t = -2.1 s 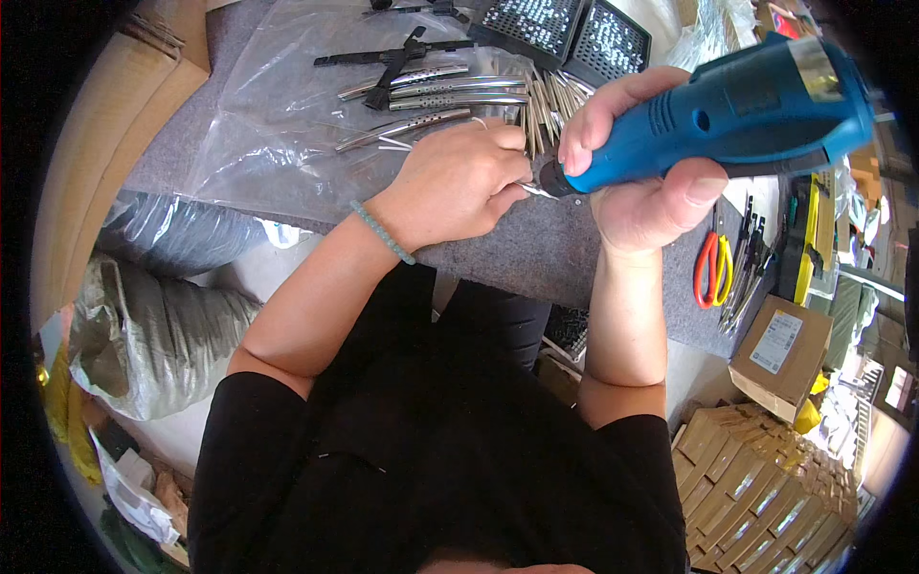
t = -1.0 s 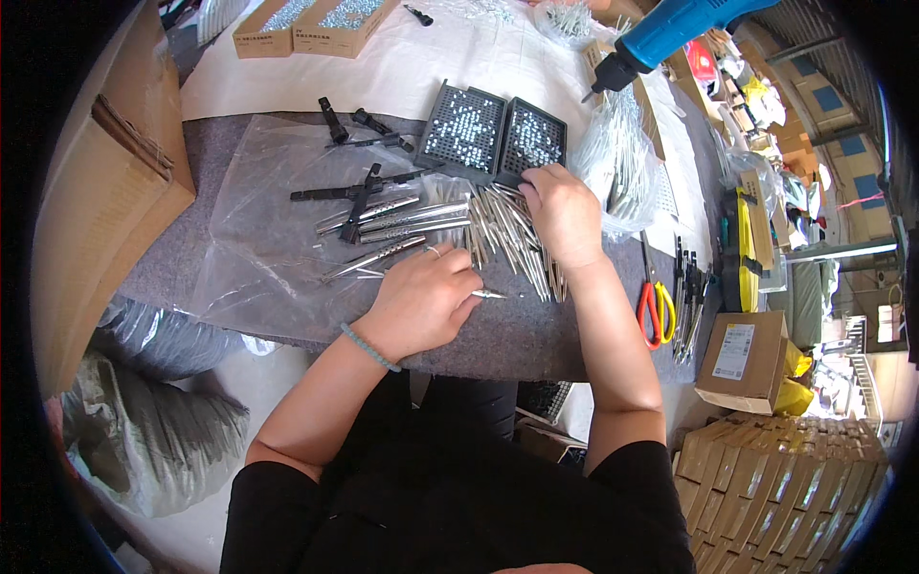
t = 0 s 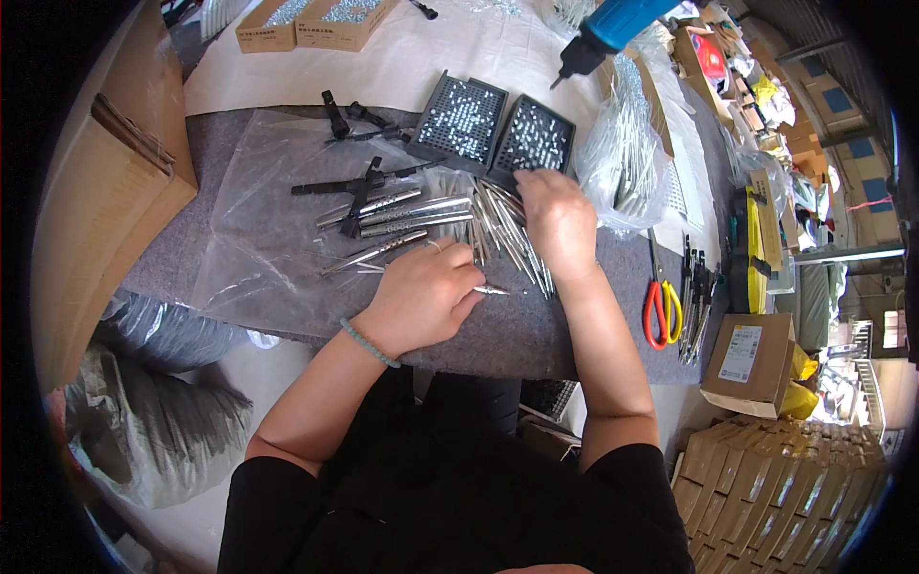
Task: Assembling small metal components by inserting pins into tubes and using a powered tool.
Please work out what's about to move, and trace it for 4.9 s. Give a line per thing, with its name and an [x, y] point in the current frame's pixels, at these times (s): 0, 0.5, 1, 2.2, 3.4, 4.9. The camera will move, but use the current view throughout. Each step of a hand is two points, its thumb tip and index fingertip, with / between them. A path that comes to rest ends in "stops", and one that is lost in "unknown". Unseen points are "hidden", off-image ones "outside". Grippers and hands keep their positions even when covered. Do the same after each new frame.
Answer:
right hand: [529, 190]/[521, 175] [537, 182]/[534, 171] [532, 179]/[531, 169] [538, 185]/[527, 171] [483, 162]/[485, 159] [490, 156]/[485, 149]

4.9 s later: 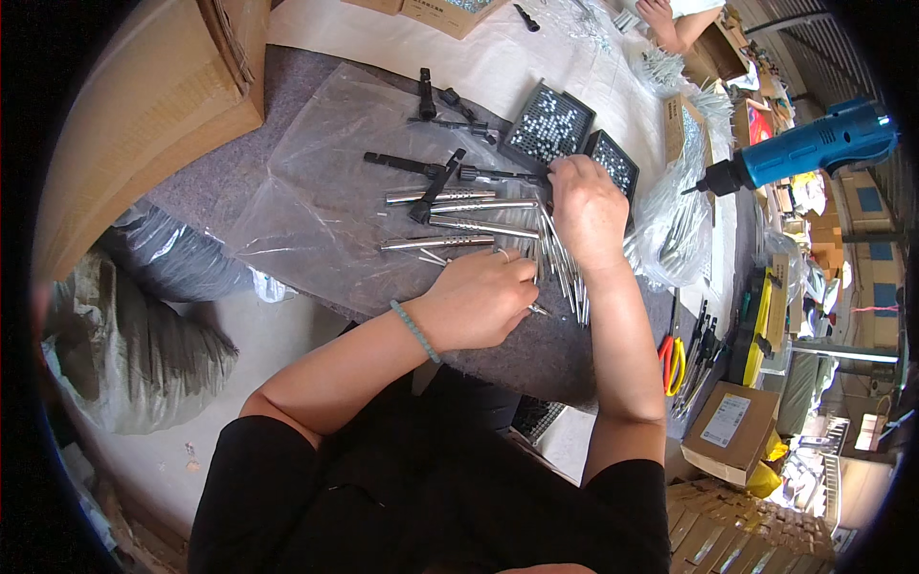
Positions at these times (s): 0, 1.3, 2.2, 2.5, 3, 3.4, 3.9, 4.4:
steel tube with inserted rod: [536, 309] [540, 309] [542, 310] [541, 307] [535, 307] [539, 302] [484, 287] [484, 287]
black plastic slotted clip: [438, 185] [438, 185] [438, 185] [438, 185] [438, 185] [438, 185] [438, 185] [391, 159]
left hand: [521, 312]/[516, 305] [520, 315]/[517, 307] [520, 319]/[515, 314] [520, 316]/[520, 308] [523, 312]/[518, 304] [519, 310]/[518, 298] [387, 231]/[386, 211] [397, 166]/[391, 149]
right hand: [562, 181]/[560, 173] [585, 108]/[586, 102] [563, 120]/[566, 118] [572, 139]/[566, 133] [567, 198]/[569, 192] [588, 201]/[582, 179] [641, 177]/[665, 159] [546, 274]/[556, 253]

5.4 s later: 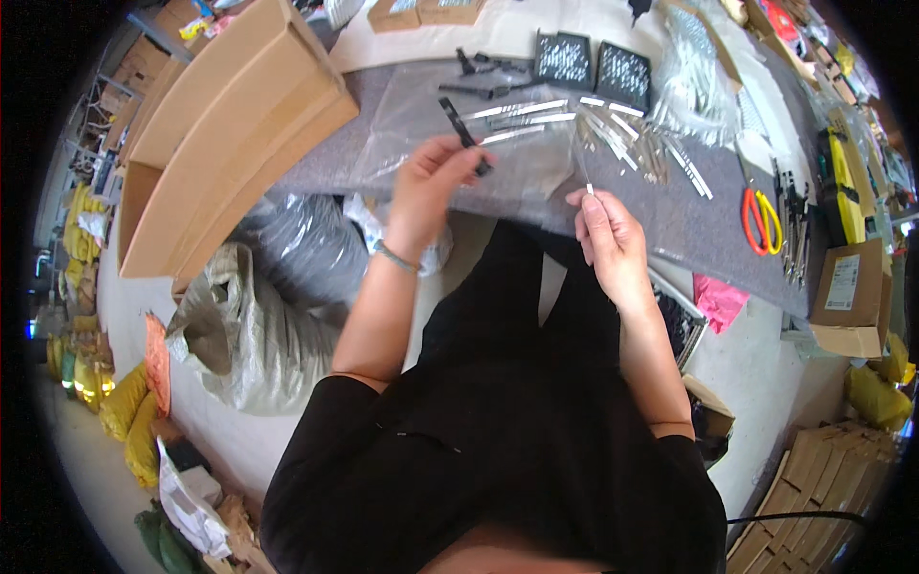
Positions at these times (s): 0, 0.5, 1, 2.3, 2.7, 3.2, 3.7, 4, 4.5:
steel tube with inserted rod: [586, 179] [556, 272] [559, 271] [577, 270] [563, 260] [561, 256] [558, 251] stops
black plastic slotted clip: [464, 135] [499, 205] [497, 204] [537, 232] [524, 217] [523, 213] stops
left hand: [468, 155]/[479, 149] [490, 212]/[509, 196] [494, 213]/[509, 199] [555, 269]/[562, 240] [538, 245]/[559, 230] [532, 236]/[558, 232] [528, 234]/[556, 229] [532, 234]/[557, 227] [537, 239]/[556, 231]
right hand: [588, 205]/[570, 202] [566, 293]/[559, 285] [563, 285]/[557, 266] [565, 276]/[569, 242] [556, 272]/[555, 254] [558, 267]/[550, 257] [559, 262]/[554, 253] [555, 263]/[551, 251] [549, 261]/[548, 251]

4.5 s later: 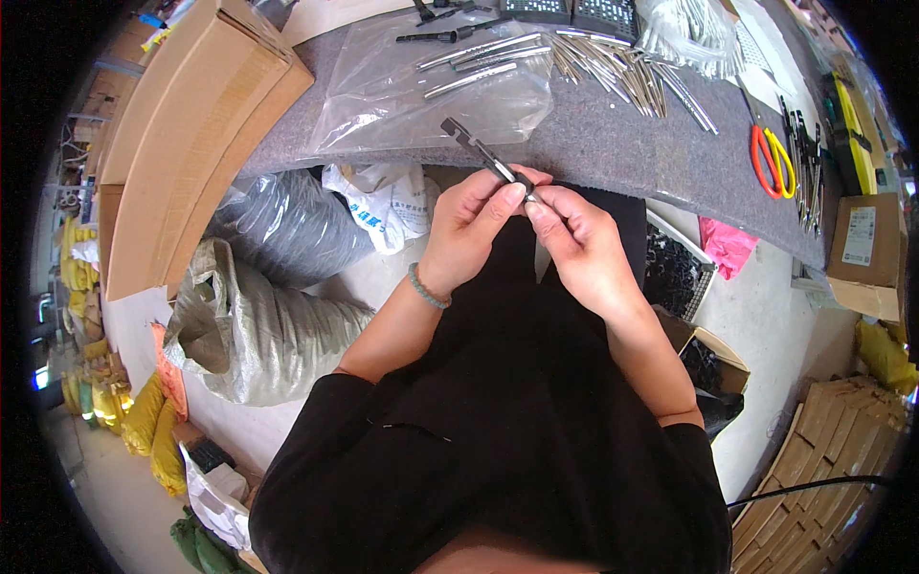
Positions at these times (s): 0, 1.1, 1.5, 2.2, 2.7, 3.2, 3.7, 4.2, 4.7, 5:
steel tube with inserted rod: [533, 198] [527, 193] [533, 196] [564, 206] [804, 158] hidden hidden hidden hidden hidden
black plastic slotted clip: [488, 156] [477, 154] [472, 150] [513, 166] [802, 131] hidden hidden hidden hidden hidden
shiny steel tube: hidden hidden hidden hidden hidden [450, 67] [499, 52] [485, 58] [507, 61] [509, 59]
thin flat metal strip: hidden hidden hidden hidden hidden hidden hidden [670, 11] [558, 88] [559, 88]
left hand: [513, 189]/[535, 177] [497, 180]/[525, 167] [496, 180]/[523, 164] [541, 196]/[563, 179] [494, 167]/[511, 144] [431, 81]/[425, 76] [479, 93]/[474, 84] [506, 84]/[520, 80] [539, 77]/[551, 79] [539, 76]/[552, 76]
right hand: [530, 213]/[529, 201] [526, 205]/[535, 177] [525, 205]/[534, 177] [578, 221]/[586, 202] [798, 156]/[808, 142] [598, 61]/[592, 41] [682, 25]/[692, 23] [683, 14]/[665, 22] [574, 111]/[570, 106] [577, 108]/[579, 104]

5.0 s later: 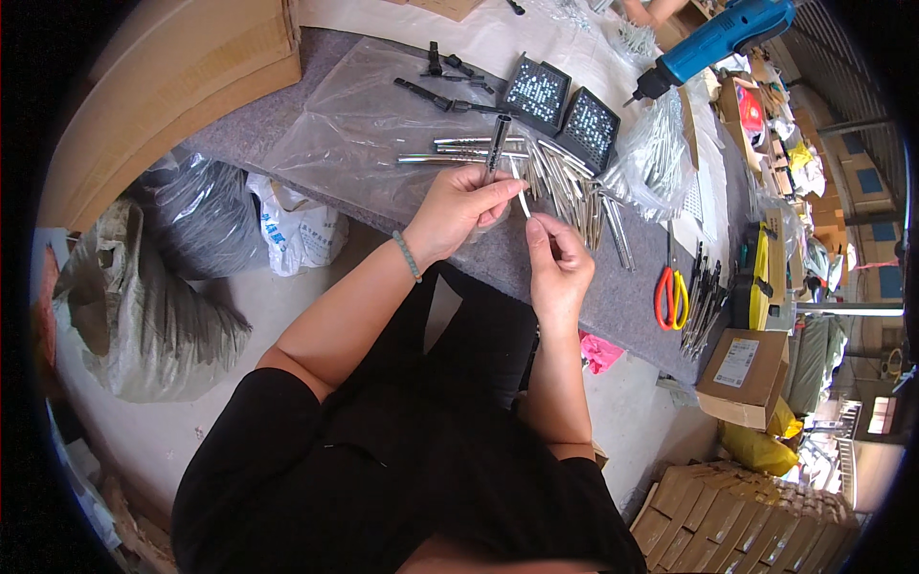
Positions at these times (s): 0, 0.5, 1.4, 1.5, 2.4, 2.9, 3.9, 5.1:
shiny steel tube: [495, 156] [499, 156] [460, 155] [464, 159] [477, 171] [496, 190] [504, 199] [511, 201]
thin flat metal strip: [523, 198] [524, 188] [527, 243] [526, 238] [526, 224] [541, 249] stops
left hand: [513, 185]/[524, 187] [516, 185]/[526, 187] [467, 150]/[512, 161] [471, 155]/[516, 164] [513, 195]/[519, 194] [527, 212]/[529, 216] [539, 227]/[535, 233] [528, 205]/[529, 206]
right hand: [531, 223]/[533, 218] [533, 213]/[536, 206] [552, 278]/[560, 266] [546, 274]/[553, 264] [517, 240]/[534, 220] [527, 251]/[545, 214] [538, 254]/[537, 243] [536, 252]/[551, 215]

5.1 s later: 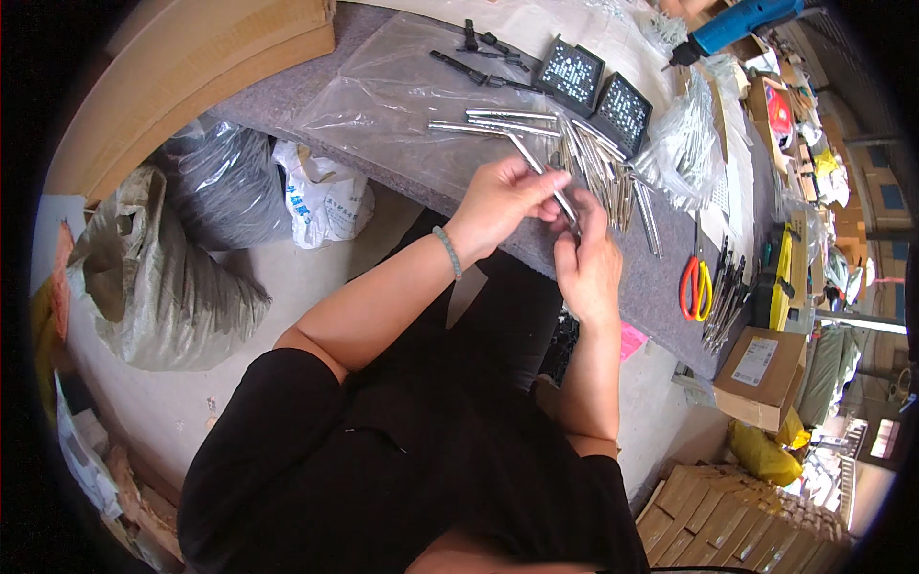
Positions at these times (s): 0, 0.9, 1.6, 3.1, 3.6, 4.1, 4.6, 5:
shiny steel tube: [543, 177] [528, 172] [533, 163] [551, 213] [552, 211] [548, 205] [549, 205] [560, 211]
thin flat metal strip: [574, 225] [568, 216] [508, 132] [463, 155] [463, 147] [456, 155] stops
thin metal pin: hidden hidden hidden hidden hidden hidden [564, 153] [598, 222]
left hand: [560, 180]/[560, 182] [545, 160]/[540, 178] [552, 180]/[554, 184] [537, 220]/[549, 205] [540, 217]/[552, 203] [541, 213]/[547, 200] [544, 212]/[549, 199] [542, 212]/[558, 207]
right hand: [565, 230]/[582, 193] [558, 226]/[572, 204] [553, 227]/[560, 220] [561, 232]/[571, 218] [555, 225]/[567, 214] [593, 212]/[596, 198] [572, 165]/[572, 157] [584, 230]/[590, 211]

